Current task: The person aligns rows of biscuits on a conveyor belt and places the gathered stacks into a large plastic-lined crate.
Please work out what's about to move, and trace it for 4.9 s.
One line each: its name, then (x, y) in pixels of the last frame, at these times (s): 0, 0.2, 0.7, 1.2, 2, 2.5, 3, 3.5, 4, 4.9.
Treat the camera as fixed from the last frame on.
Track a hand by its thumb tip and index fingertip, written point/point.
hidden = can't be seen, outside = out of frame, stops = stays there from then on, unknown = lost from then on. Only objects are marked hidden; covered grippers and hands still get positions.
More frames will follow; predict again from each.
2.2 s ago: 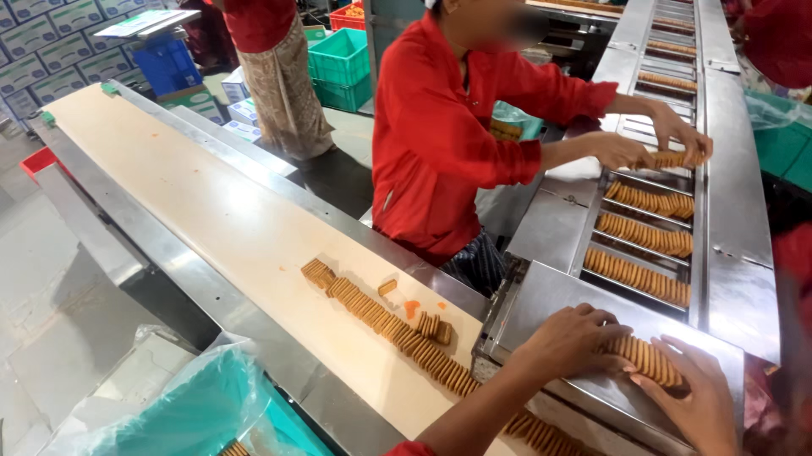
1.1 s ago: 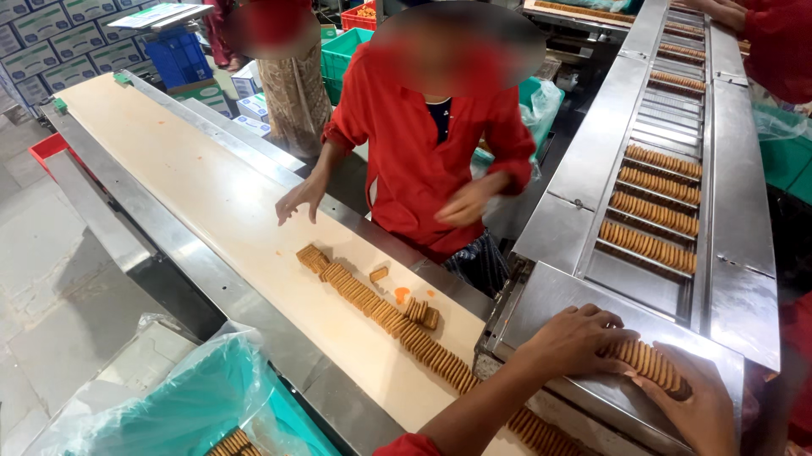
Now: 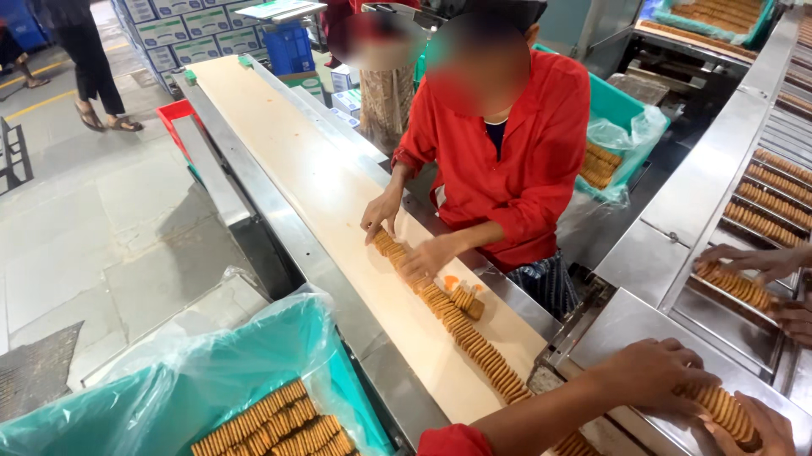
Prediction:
stack of golden biscuits: (721, 408) (730, 408) (762, 412) outside outside outside hidden hidden hidden hidden
stack of golden biscuits: hidden hidden hidden hidden outside outside outside outside outside (805, 325)
left hand: (702, 419)/(715, 385) (706, 421)/(720, 385) (713, 427)/(723, 390) (710, 429)/(729, 390) (722, 372)/(725, 338) (498, 429)/(508, 410) outside/(585, 453) outside outside (753, 356)/(772, 322)
right hand: (699, 417)/(731, 381) (707, 421)/(736, 385) (720, 439)/(753, 406) (729, 447)/(762, 407) (757, 362)/(767, 347) outside outside outside outside (802, 360)/outside

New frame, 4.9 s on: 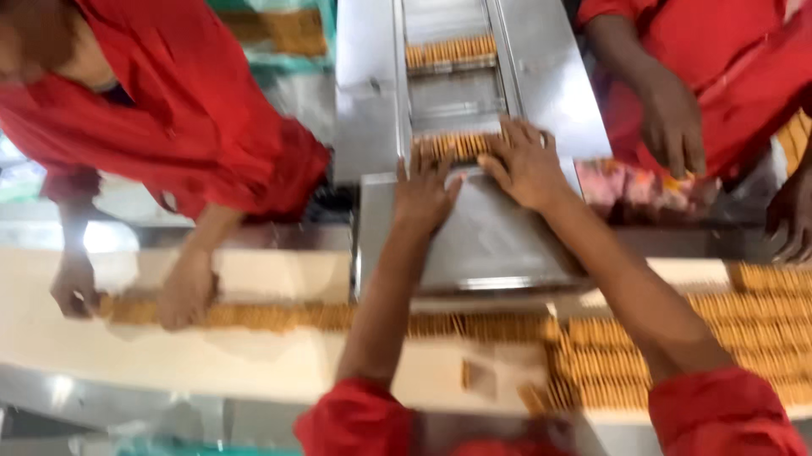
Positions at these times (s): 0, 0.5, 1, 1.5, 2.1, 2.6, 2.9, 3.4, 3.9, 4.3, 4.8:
stack of golden biscuits: (577, 395) (577, 395) (572, 415) (531, 428) (507, 340) (441, 146) (431, 108) hidden hidden hidden hidden
stack of golden biscuits: hidden hidden hidden hidden hidden hidden (497, 360) (497, 360) (476, 362) (479, 377) (489, 299)
left hand: (466, 181)/(454, 144) (465, 411)/(466, 375) (489, 410)/(500, 372) (494, 432)/(494, 383) (493, 348)/(488, 310) (433, 148)/(424, 123) (437, 169)/(427, 136) (468, 404)/(469, 385) (440, 385)/(435, 343) (474, 390)/(460, 345) (467, 312)/(471, 267)
right hand: (484, 162)/(490, 137) (555, 414)/(547, 375) (599, 419)/(595, 378) (551, 426)/(529, 380) (513, 361)/(512, 303) (447, 147)/(449, 119) (455, 152)/(456, 120) (516, 393)/(523, 350) (506, 370)/(499, 339) (490, 393)/(479, 346) (491, 324)/(491, 261)

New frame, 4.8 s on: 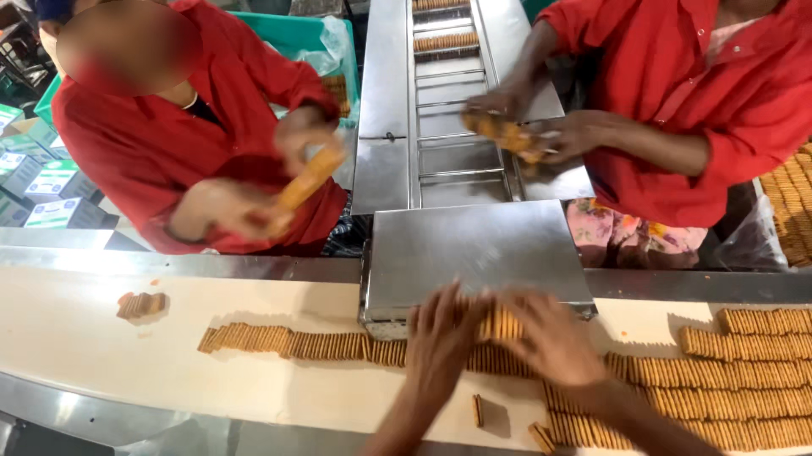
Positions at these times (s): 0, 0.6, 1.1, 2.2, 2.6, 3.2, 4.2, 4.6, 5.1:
stack of golden biscuits: (499, 323) (473, 210) (458, 156) hidden hidden hidden hidden hidden hidden
stack of golden biscuits: hidden hidden (556, 435) (512, 427) (489, 253) (460, 190) hidden hidden hidden
stack of golden biscuits: hidden hidden hidden (527, 398) (527, 398) (527, 398) (474, 408) (482, 397) (460, 188)
left hand: (479, 344)/(484, 300) (468, 208)/(456, 184) (467, 425)/(473, 387) (510, 428)/(494, 405) (478, 274)/(476, 232) (461, 230)/(452, 204) (452, 433)/(447, 389) (470, 411)/(457, 367) (456, 193)/(448, 177)
right hand: (501, 354)/(501, 295) (482, 210)/(486, 191) (506, 331)/(511, 283) (524, 443)/(525, 404) (484, 274)/(482, 230) (482, 218)/(485, 191) (502, 429)/(490, 386) (493, 418)/(484, 370) (460, 196)/(459, 171)

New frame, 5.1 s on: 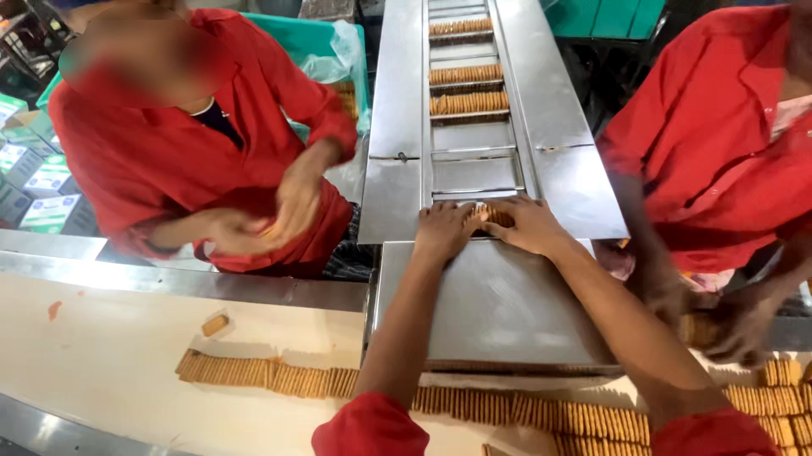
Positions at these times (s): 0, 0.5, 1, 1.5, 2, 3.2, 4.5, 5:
stack of golden biscuits: (486, 215) (482, 186) hidden hidden hidden hidden hidden hidden
stack of golden biscuits: hidden outside outside outside (526, 365) (469, 145) hidden hidden
stack of golden biscuits: hidden hidden outside outside outside outside (513, 433) (471, 203)
left hand: (481, 219)/(472, 201) (487, 259)/(475, 228) outside/(490, 436) outside/(496, 438) (509, 380)/(505, 330) outside/(472, 447) (493, 448)/(485, 398) (465, 212)/(457, 188)
right hand: (487, 225)/(486, 198) (499, 246)/(505, 216) outside outside/(523, 440) (528, 383)/(523, 327) outside/(543, 430) (518, 453)/(505, 399) (476, 221)/(474, 194)

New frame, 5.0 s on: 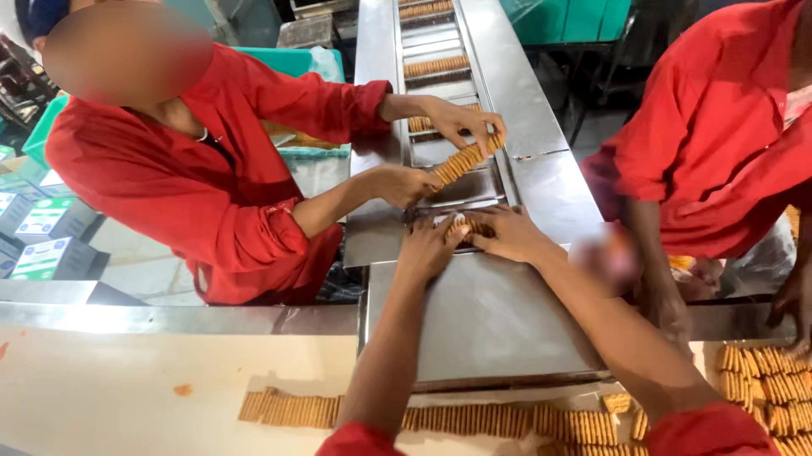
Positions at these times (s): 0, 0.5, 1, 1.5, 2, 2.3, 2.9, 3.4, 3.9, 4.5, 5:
stack of golden biscuits: (467, 224) (451, 186) hidden hidden hidden hidden hidden hidden hidden hidden hidden
stack of golden biscuits: hidden outside outside outside outside (516, 314) (446, 198) (446, 198) hidden hidden hidden
stack of golden biscuits: hidden hidden hidden outside outside outside outside outside outside (502, 446) (496, 329)
left hand: (462, 232)/(452, 210) (458, 270)/(449, 241) outside/(486, 427) outside/(516, 433) outside/(504, 431) (495, 326)/(484, 287) (458, 234)/(443, 202) outside/(486, 429) (439, 429)/(440, 404) (472, 436)/(469, 407) (477, 341)/(478, 304)
right hand: (473, 241)/(469, 214) (472, 256)/(473, 226) outside outside/(579, 440) outside/(557, 428) (509, 330)/(502, 280) (473, 226)/(475, 201) (526, 427)/(517, 382) (531, 454)/(531, 402) (508, 442)/(502, 397) (498, 357)/(492, 303)

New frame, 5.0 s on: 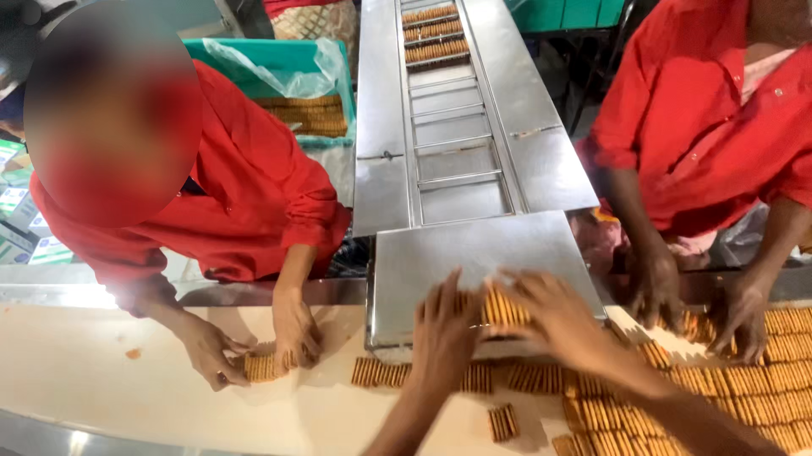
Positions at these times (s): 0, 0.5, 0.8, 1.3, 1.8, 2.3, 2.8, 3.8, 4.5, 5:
stack of golden biscuits: (504, 308) (476, 202) (463, 171) hidden hidden hidden hidden hidden hidden hidden
stack of golden biscuits: hidden hidden (572, 419) (572, 419) (572, 414) (468, 415) (511, 400) (502, 302) (456, 212) (453, 197)
left hand: (483, 324)/(484, 288) (462, 203)/(451, 182) (465, 237)/(453, 210) (504, 437)/(499, 404) (554, 453)/(540, 398) (505, 439)/(482, 393) (512, 428)/(484, 383) (480, 322)/(476, 283) (446, 216)/(444, 188) (453, 222)/(443, 210)
right hand: (505, 339)/(498, 286) (491, 199)/(490, 173) (486, 223)/(489, 196) outside (593, 443)/(585, 398) (513, 453)/(503, 420) (545, 423)/(536, 394) (506, 327)/(498, 276) (466, 217)/(467, 191) (466, 218)/(465, 200)

